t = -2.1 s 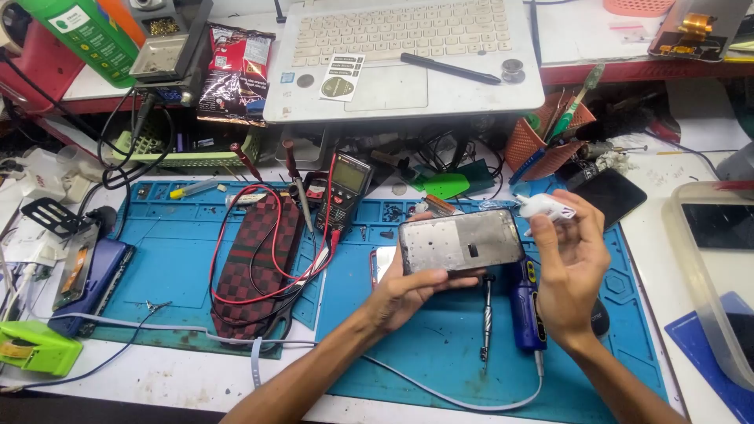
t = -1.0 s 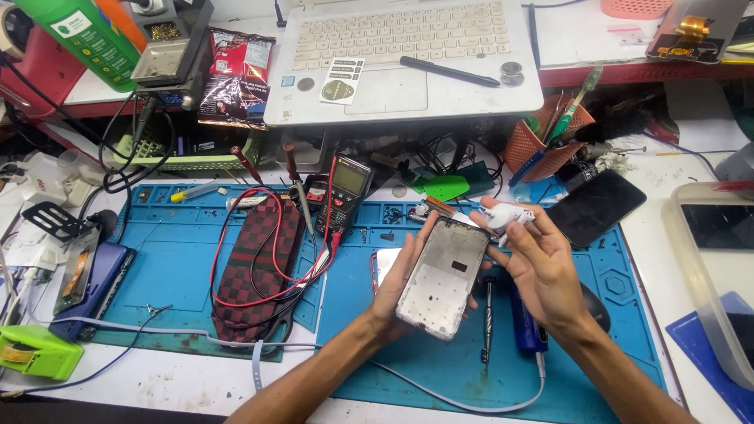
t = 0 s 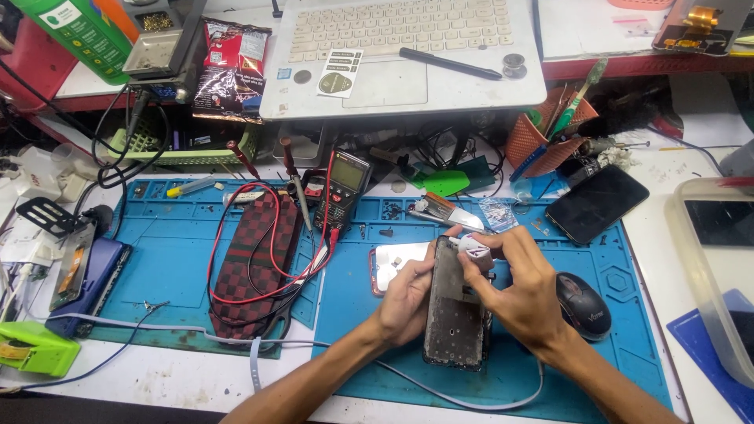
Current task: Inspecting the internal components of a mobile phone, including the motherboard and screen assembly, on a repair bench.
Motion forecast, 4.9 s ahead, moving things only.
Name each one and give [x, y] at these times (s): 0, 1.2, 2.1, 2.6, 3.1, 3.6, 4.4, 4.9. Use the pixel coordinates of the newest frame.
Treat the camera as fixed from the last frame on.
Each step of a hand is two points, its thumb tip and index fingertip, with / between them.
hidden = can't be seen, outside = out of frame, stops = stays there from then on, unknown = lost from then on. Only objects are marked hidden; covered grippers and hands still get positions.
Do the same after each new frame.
left hand: [432, 254]/[462, 225] [429, 258]/[474, 275] [432, 254]/[463, 227] [433, 254]/[480, 258] [434, 257]/[477, 257] [433, 251]/[478, 253] stops

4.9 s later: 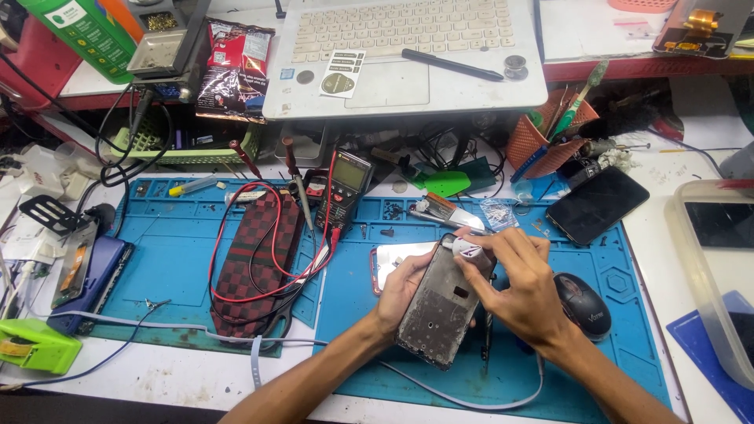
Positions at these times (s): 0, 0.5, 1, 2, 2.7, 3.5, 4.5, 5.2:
white glue tube: [468, 250] [467, 251] [465, 254] [464, 256] [463, 256] [459, 261] stops
left hand: [432, 251]/[479, 251] [431, 244]/[480, 245] [429, 250]/[477, 239] [427, 251]/[476, 239] [426, 253]/[473, 239] [426, 249]/[472, 239] [412, 237]/[467, 230] [425, 256]/[466, 231]
right hand: [460, 262]/[465, 240] [460, 262]/[463, 240] [458, 265]/[463, 246] [458, 267]/[461, 247] [458, 267]/[461, 248] [453, 272]/[455, 253] stops

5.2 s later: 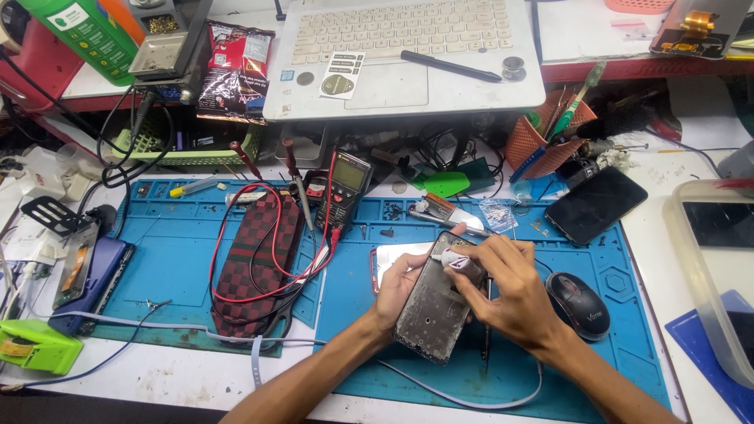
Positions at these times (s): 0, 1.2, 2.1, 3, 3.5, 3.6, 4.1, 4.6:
white glue tube: [457, 263] [453, 267] [450, 271] [450, 270] [447, 273] [447, 274] [447, 273] [451, 270]
left hand: [424, 257]/[466, 232] [425, 249]/[469, 244] [426, 251]/[461, 263] [425, 251]/[458, 268] [426, 251]/[464, 245] [425, 251]/[464, 240] [425, 251]/[464, 256] [430, 245]/[460, 252]
right hand: [452, 272]/[453, 254] [449, 276]/[451, 256] [445, 286]/[449, 262] stops

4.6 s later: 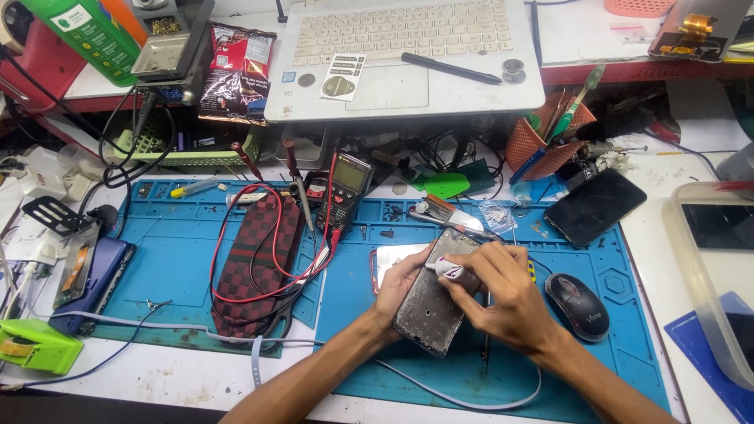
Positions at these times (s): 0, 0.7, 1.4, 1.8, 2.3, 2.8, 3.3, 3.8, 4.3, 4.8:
left hand: [430, 246]/[460, 253] [425, 251]/[457, 262] [427, 250]/[456, 264] [427, 249]/[455, 253] [427, 249]/[456, 262] [425, 252]/[446, 269] [425, 251]/[451, 264] [425, 251]/[447, 266] [426, 251]/[445, 246] [428, 249]/[447, 263]

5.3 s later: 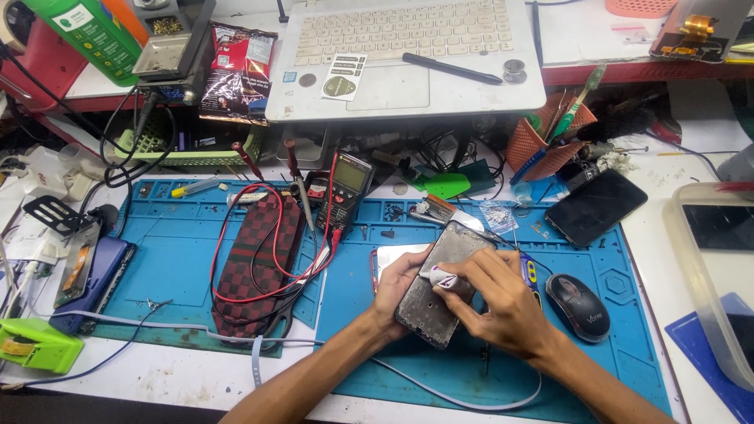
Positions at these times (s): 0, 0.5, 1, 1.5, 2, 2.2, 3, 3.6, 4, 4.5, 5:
phone chassis with exposed metal plate: [445, 285] [447, 283] [447, 281] [449, 279] [449, 279] [450, 278] [449, 275] stops
white glue tube: [444, 280] [444, 282] [444, 279] [442, 283] [441, 286] [442, 284] [439, 288] [442, 280] [444, 279] [439, 285] [434, 292]
right hand: [440, 295]/[442, 269] [439, 297]/[440, 271] [440, 296]/[442, 268] [439, 295]/[438, 271] [437, 297]/[438, 276] [437, 297]/[438, 275] [436, 300]/[437, 278] [438, 294]/[441, 272] [439, 293]/[442, 270] [436, 298]/[438, 276] [435, 308]/[433, 281]

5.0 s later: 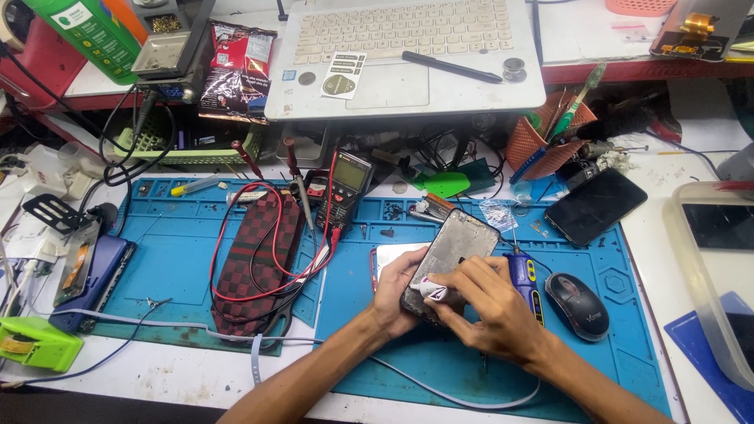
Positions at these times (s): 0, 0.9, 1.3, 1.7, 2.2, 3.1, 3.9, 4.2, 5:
white glue tube: [434, 291] [426, 305] [426, 304] [429, 299] [429, 298] [432, 293] [433, 290] [433, 289] [519, 208]
right hand: [435, 307]/[432, 280] [431, 318]/[426, 292] [430, 316]/[425, 291] [431, 312]/[428, 285] [431, 312]/[429, 285] [433, 308]/[431, 281] [433, 304]/[431, 280] [433, 304]/[432, 280] [515, 216]/[545, 194]

